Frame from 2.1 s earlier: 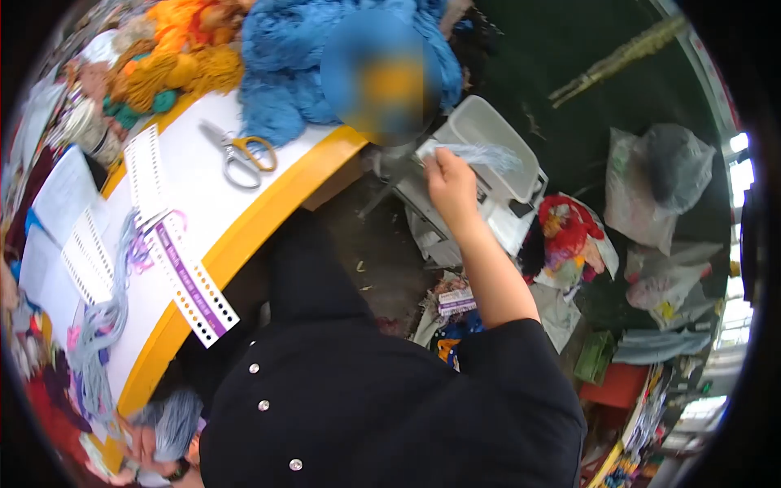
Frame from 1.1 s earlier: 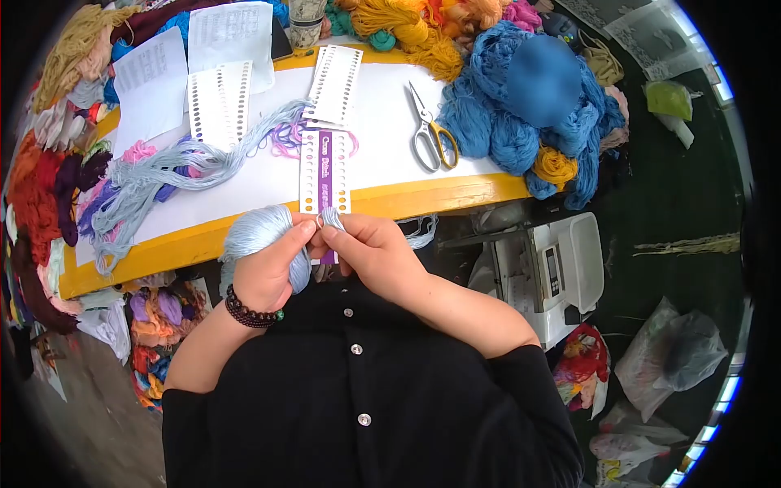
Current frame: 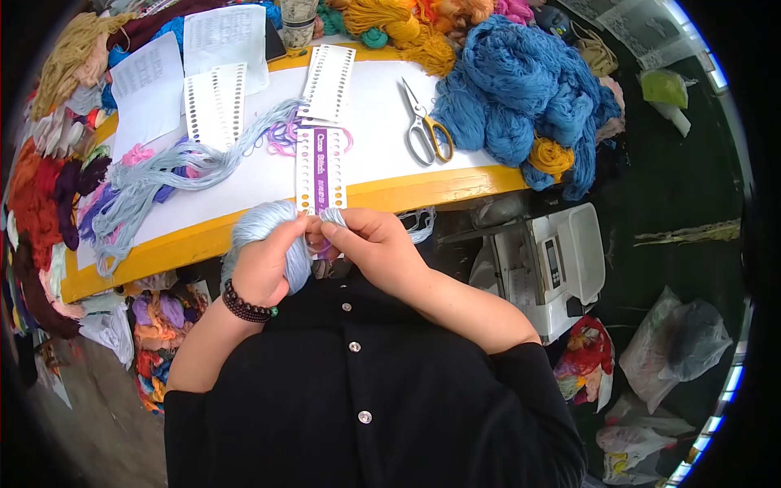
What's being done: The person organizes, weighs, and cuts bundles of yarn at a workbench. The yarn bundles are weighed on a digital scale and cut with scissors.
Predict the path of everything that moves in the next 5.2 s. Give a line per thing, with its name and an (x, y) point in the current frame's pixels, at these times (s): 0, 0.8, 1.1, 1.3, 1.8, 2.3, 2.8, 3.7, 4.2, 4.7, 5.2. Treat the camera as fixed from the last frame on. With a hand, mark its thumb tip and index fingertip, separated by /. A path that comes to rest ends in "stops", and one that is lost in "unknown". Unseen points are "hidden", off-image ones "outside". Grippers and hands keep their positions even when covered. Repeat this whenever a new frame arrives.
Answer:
large light blue yarn skein: (264, 227) (218, 267) (138, 294) (139, 312) (261, 226) (227, 181) (259, 158) (248, 147) (255, 161) (240, 152) (239, 160)
thin light blue yarn bundle: (332, 218) (406, 210) (532, 210) (530, 213) (326, 235) (370, 182) (366, 200) (299, 145) (301, 145) (283, 145) (289, 147)
single white and purple thread card: (321, 173) (321, 173) (321, 173) (321, 173) (321, 173) (321, 173) (328, 194) (323, 187) (324, 193) stops
left hand: (299, 218)/(313, 221) (181, 231)/(199, 224) (50, 287)/(44, 280) (50, 305)/(53, 286) (300, 221)/(315, 236) (271, 170)/(286, 164) (300, 143)/(299, 139) (279, 131)/(278, 124) (295, 151)/(296, 122) (271, 141)/(275, 122) (262, 141)/(264, 126)
right hand: (328, 227)/(312, 229) (453, 191)/(442, 206) (609, 185)/(604, 190) (570, 184)/(562, 178) (327, 242)/(322, 223) (339, 120)/(337, 132) (312, 142)/(312, 157) (308, 161)/(313, 150) (310, 153)/(300, 151) (308, 156)/(304, 156) (311, 148)/(311, 152)

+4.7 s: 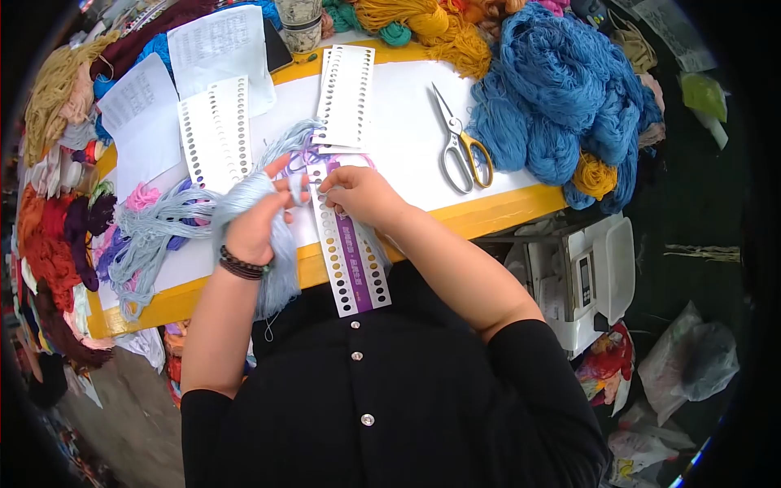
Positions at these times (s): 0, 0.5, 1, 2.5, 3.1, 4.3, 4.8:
large light blue yarn skein: (250, 205) (250, 215) (229, 236) (262, 224) (184, 352) (138, 427) (175, 405)
left hand: (283, 190)/(287, 160) (273, 193)/(274, 167) (271, 221)/(263, 183) (307, 200)/(309, 196) (130, 337)/(141, 319) (120, 421)/(102, 419) (185, 408)/(157, 384)
right hand: (330, 197)/(324, 195) (332, 192)/(333, 195) (316, 188)/(304, 188) (375, 188)/(357, 170) (259, 218)/(246, 169) (158, 433)/(153, 421) (159, 396)/(151, 394)

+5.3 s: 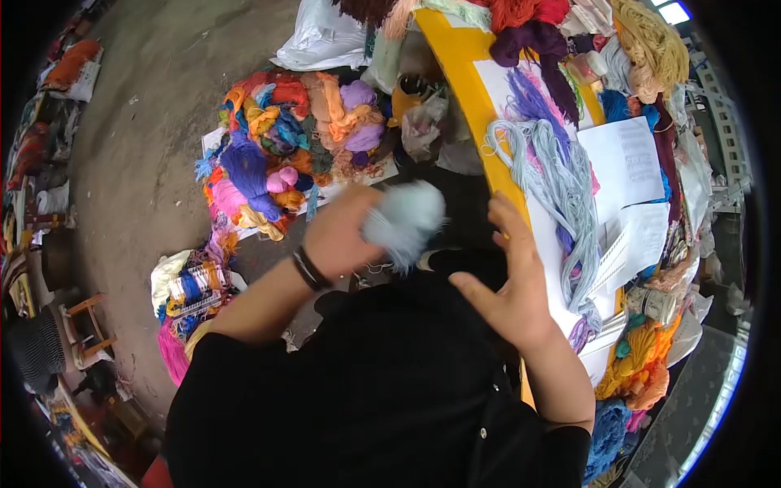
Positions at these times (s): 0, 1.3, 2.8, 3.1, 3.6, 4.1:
stack of thread cards with light blue yarn: (600, 342) (600, 342) (685, 423) (582, 370) (590, 373) (590, 373)
stack of thread cards with pink, purple and blue yarn: (613, 259) (613, 259) (605, 268) (597, 266) (593, 280) (624, 309)
left hand: (388, 238)/(387, 199) (540, 262)/(549, 255) (602, 272)/(602, 250) (603, 265)/(594, 257) (591, 274)/(588, 263) (608, 321)/(620, 310)
right hand: (462, 277)/(495, 208) (595, 368)/(600, 373) (672, 424)/(676, 423) (584, 391)/(588, 379) (584, 313)/(588, 308) (619, 333)/(633, 328)

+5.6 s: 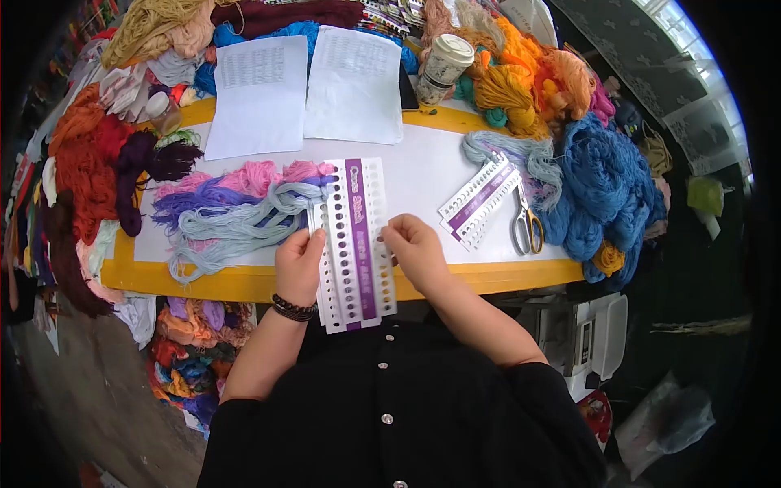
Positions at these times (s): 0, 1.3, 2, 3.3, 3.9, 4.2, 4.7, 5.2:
stack of thread cards with light blue yarn: (480, 201) (480, 201) (480, 201) (480, 201) (480, 201) (480, 201) (498, 204) (468, 198)
stack of thread cards with pink, purple and blue yarn: (354, 244) (330, 243) (285, 224) (294, 210) (311, 219) (370, 213) stops
left hand: (320, 233)/(328, 234) (330, 237)/(340, 218) (211, 200)/(209, 200) (289, 234)/(294, 212) (300, 226)/(309, 205) (315, 224)/(322, 205) (314, 227)/(322, 204) (387, 218)/(382, 201)
right hand: (383, 231)/(384, 237) (390, 223)/(380, 209) (319, 218)/(318, 215) (342, 201)/(343, 199) (348, 215)/(362, 199) (419, 192)/(444, 165) (502, 207)/(517, 203) (484, 197)/(484, 190)

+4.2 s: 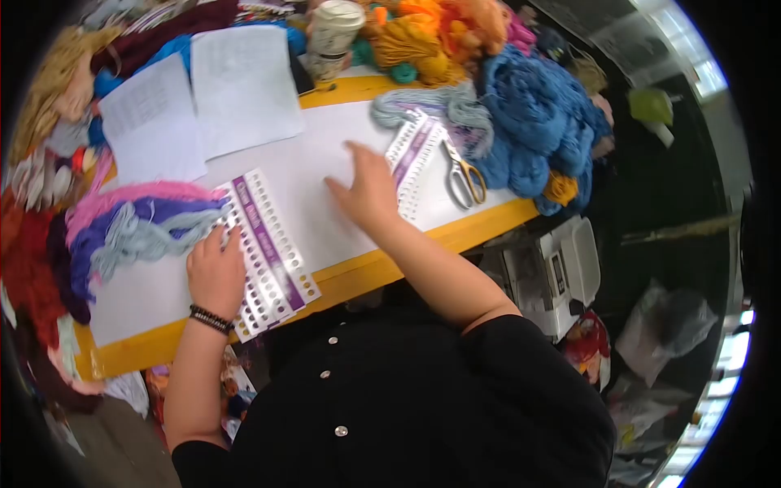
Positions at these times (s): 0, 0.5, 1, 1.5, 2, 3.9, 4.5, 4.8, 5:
stack of thread cards with light blue yarn: (412, 159) (426, 165) (383, 179) (355, 210) (569, 17) (280, 220) (289, 227) stops
left hand: (235, 254)/(236, 231) (236, 255)/(236, 229) (300, 228)/(292, 209) (313, 206)/(314, 206) (297, 202)/(298, 203) (101, 156)/(103, 167) (241, 246)/(241, 229) (245, 248)/(245, 228) (246, 246)/(247, 226)
right hand: (332, 182)/(351, 144) (430, 167)/(446, 158) (401, 172)/(399, 163) (392, 192)/(377, 199) outside (280, 198)/(275, 198) (295, 214)/(300, 218) (298, 203)/(305, 208) (299, 203)/(304, 212)

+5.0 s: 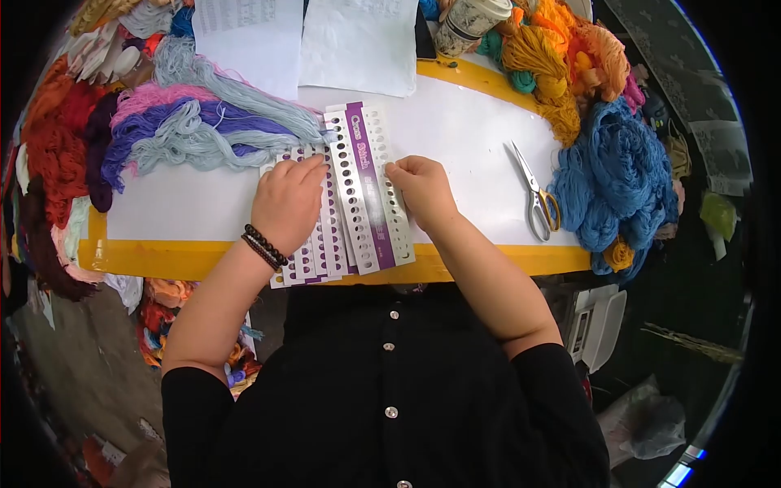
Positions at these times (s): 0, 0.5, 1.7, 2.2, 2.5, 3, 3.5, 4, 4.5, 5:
left hand: (316, 190)/(326, 170) (320, 194)/(327, 166) (299, 181)/(316, 151) (268, 140)/(275, 115) (308, 293)/(319, 232) (309, 292)/(307, 226) (309, 297)/(309, 231) (322, 307)/(328, 249) unknown
right hand: (389, 167)/(389, 179) (388, 176)/(391, 189) (331, 242)/(323, 202) stops

